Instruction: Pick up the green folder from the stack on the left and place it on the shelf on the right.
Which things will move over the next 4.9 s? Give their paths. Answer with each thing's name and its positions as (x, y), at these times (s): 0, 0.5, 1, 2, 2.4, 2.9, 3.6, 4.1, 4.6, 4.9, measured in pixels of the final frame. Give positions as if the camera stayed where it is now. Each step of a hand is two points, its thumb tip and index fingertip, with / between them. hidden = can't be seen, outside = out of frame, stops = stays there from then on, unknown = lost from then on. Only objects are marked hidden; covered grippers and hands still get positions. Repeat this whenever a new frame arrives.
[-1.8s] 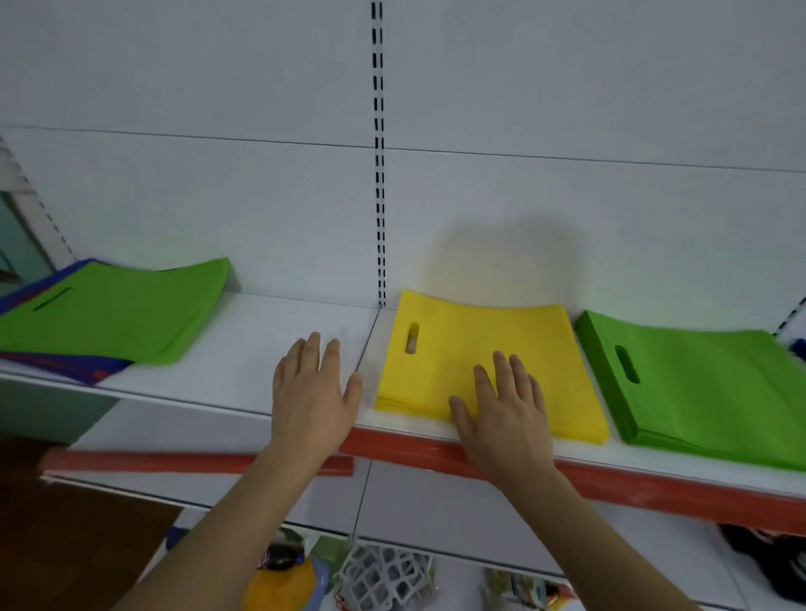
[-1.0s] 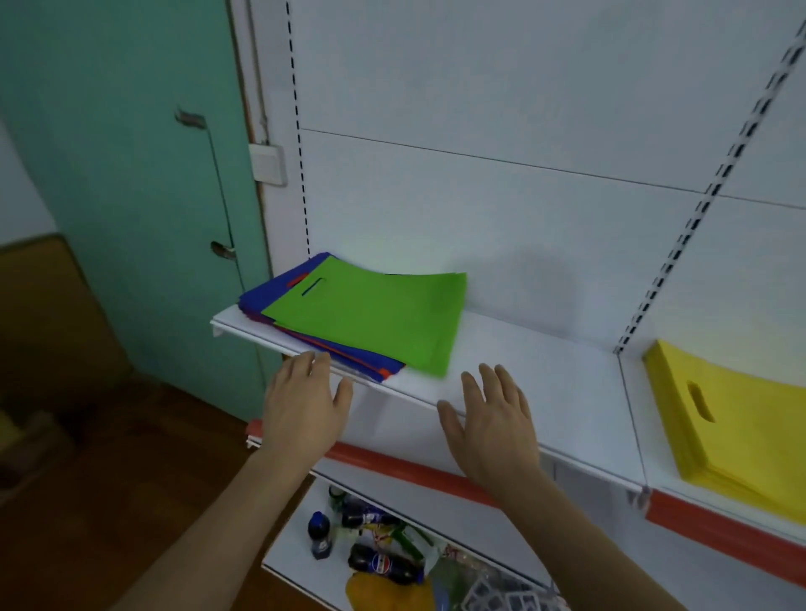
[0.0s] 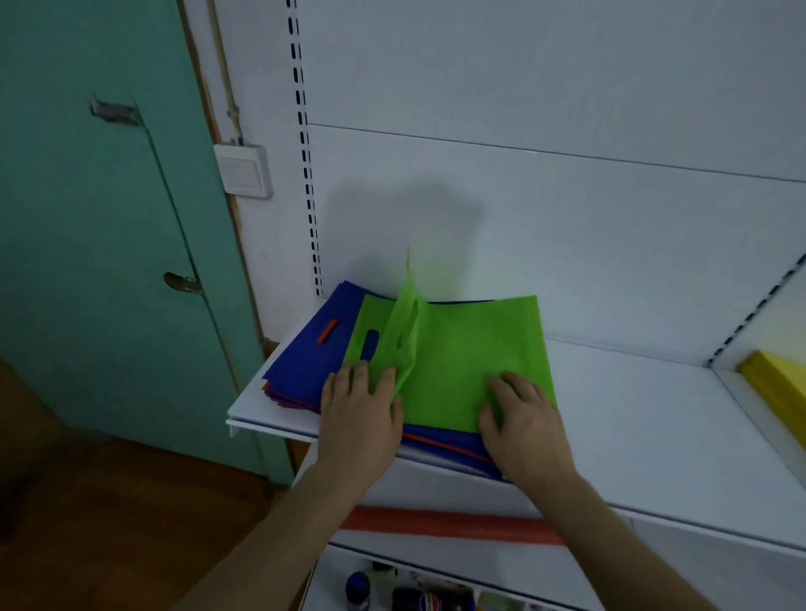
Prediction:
green folder-like bags with cut-out handle: (460, 363) (468, 366) (474, 354) (524, 326) (601, 380) outside outside outside outside outside
left hand: (395, 399)/(388, 371) (408, 407)/(401, 361) (405, 357)/(375, 324) (404, 326)/(412, 296) (469, 350)/(480, 312) (724, 467)/(750, 426) outside outside outside outside
right hand: (487, 410)/(496, 391) (532, 397)/(560, 375) (583, 398)/(568, 390) (654, 393)/(691, 372) (763, 505)/(764, 486) outside unknown

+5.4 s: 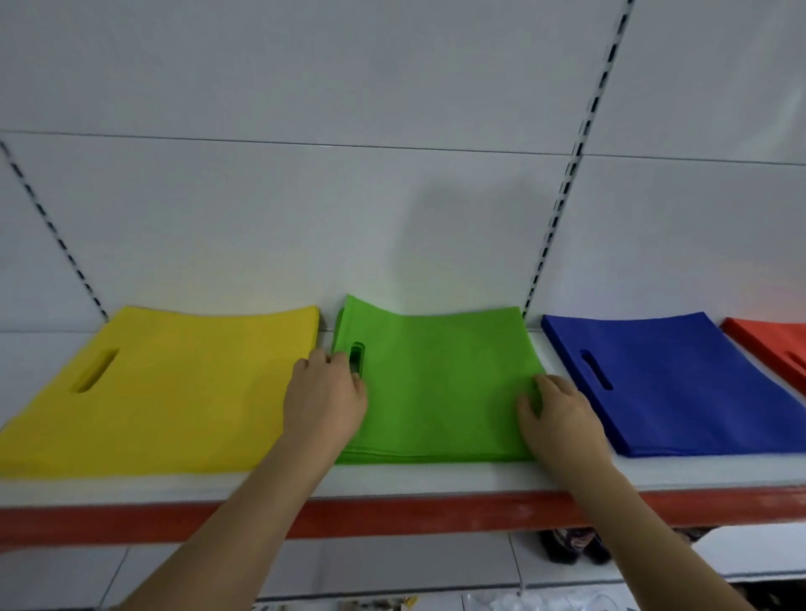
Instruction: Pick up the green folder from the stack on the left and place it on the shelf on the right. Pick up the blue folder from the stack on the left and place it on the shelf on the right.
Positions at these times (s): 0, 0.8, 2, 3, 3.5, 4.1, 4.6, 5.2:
green folder-like bags with cut-out handle: (435, 382) (411, 374) stops
left hand: (351, 376)/(341, 373) (358, 377)/(338, 374) outside outside outside outside outside outside
right hand: (524, 402)/(539, 398) (504, 399)/(526, 374) outside outside outside outside outside outside

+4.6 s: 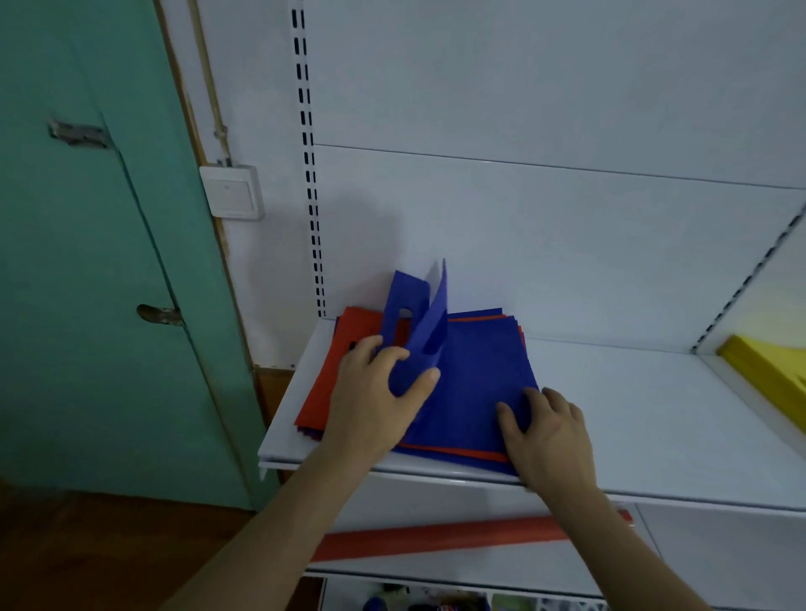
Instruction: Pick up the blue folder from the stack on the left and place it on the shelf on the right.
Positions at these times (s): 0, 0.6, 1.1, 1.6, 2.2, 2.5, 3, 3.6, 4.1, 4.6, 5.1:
blue folder-like bags with cut-out handle: (460, 380) (455, 382) (482, 310) (480, 306) (631, 388) outside outside outside outside outside outside
left hand: (429, 376)/(406, 357) (380, 357)/(381, 360) (382, 324)/(393, 311) (374, 319)/(383, 320) (494, 348)/(510, 319) (675, 396)/(700, 364) outside outside outside outside outside
right hand: (502, 410)/(526, 401) (532, 400)/(535, 403) (561, 356)/(564, 347) (579, 365)/(575, 348) (786, 484)/(795, 438) outside outside outside outside outside outside

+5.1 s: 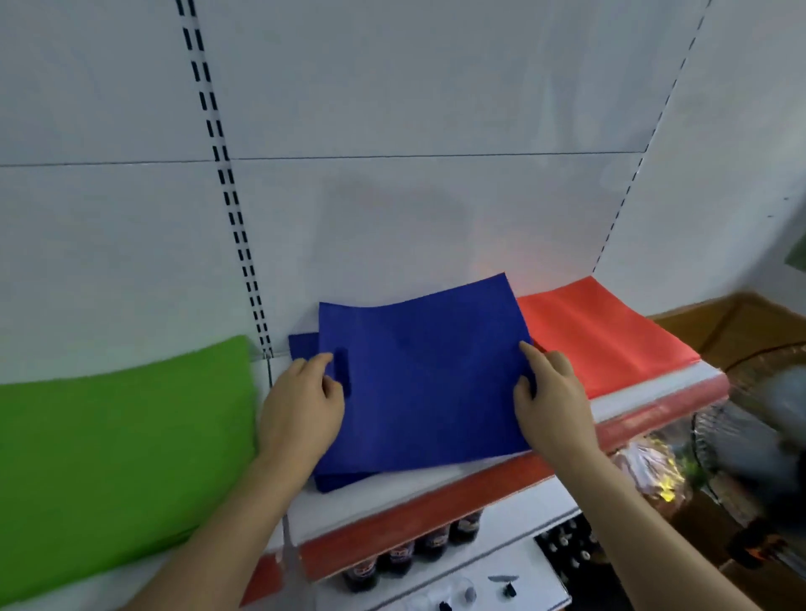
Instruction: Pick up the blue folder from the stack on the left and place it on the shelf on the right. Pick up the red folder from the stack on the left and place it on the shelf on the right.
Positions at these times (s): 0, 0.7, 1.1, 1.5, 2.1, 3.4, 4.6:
blue folder-like bags with cut-out handle: (424, 380) (408, 383) (399, 379) stops
left hand: (325, 379)/(326, 355) (306, 401)/(297, 389) (314, 402)/(302, 405) (295, 423)/(259, 406) outside unknown
right hand: (526, 384)/(525, 348) (471, 381)/(483, 349) (469, 381)/(478, 367) (417, 392)/(421, 358) outside/(39, 588) unknown

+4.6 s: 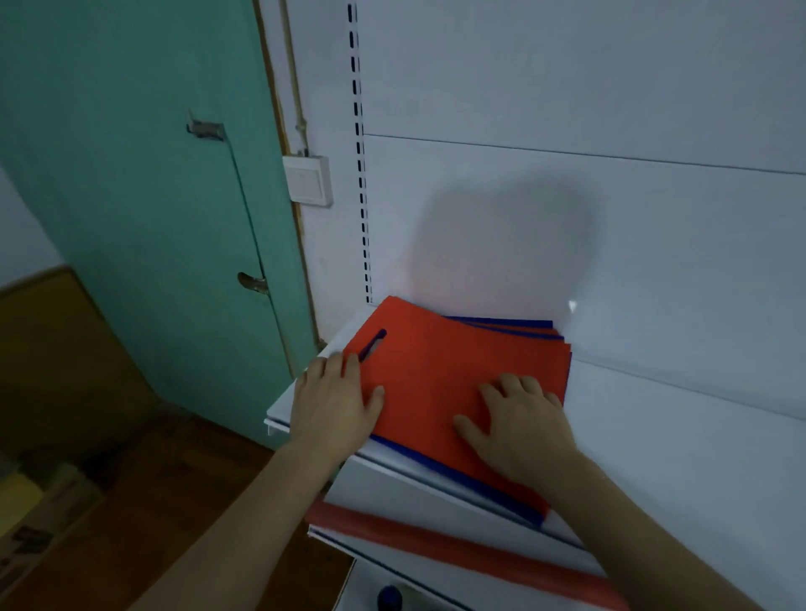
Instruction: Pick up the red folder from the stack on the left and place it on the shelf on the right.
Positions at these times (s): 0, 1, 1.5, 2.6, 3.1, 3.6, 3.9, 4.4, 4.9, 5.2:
red folder-like bags with cut-out handle: (447, 384) (456, 387) (460, 387) (497, 310) (504, 339) (775, 542) outside hidden hidden hidden
left hand: (381, 388)/(353, 368) (388, 399)/(401, 361) (411, 362)/(408, 355) (393, 320)/(408, 324) (410, 315)/(408, 282) (563, 409)/(589, 370) outside outside unknown
right hand: (458, 417)/(483, 394) (468, 423)/(499, 413) (477, 421)/(504, 415) (589, 401)/(591, 392) (653, 444)/(690, 396) outside unknown

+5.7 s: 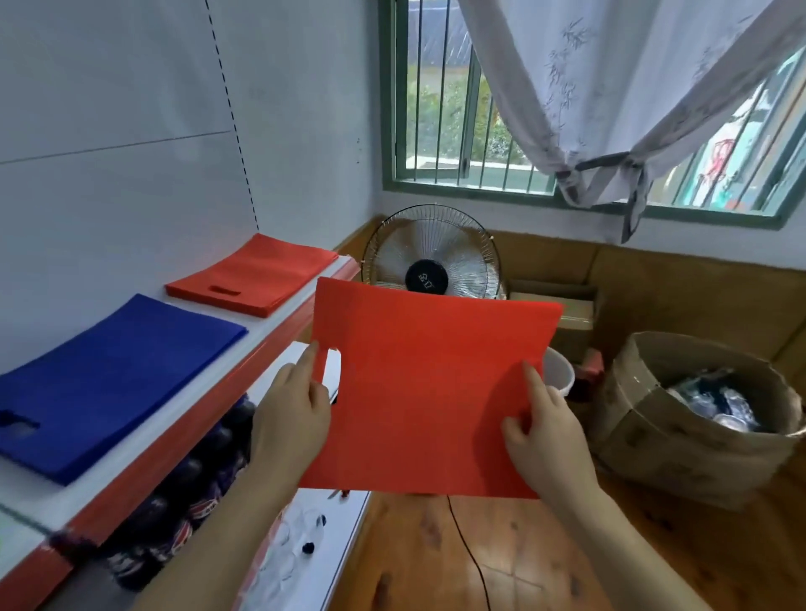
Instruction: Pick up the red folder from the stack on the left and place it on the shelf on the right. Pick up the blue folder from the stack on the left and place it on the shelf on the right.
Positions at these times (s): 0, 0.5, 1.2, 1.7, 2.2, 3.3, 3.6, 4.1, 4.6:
red folder-like bags with cut-out handle: (428, 393) (375, 272) (310, 241) (277, 255) (281, 254) (281, 254) (281, 254) hidden hidden
left hand: (315, 379)/(312, 342) (299, 290)/(293, 265) (239, 283)/(228, 277) (222, 299)/(209, 303) (235, 292)/(218, 305) (202, 379)/(125, 400) (154, 559)/outside unknown
right hand: (514, 423)/(530, 365) (442, 295)/(447, 256) (344, 249)/(331, 231) (306, 256)/(294, 245) (293, 266)/(296, 263) (229, 335)/(198, 317) (183, 468)/(125, 452) outside unknown

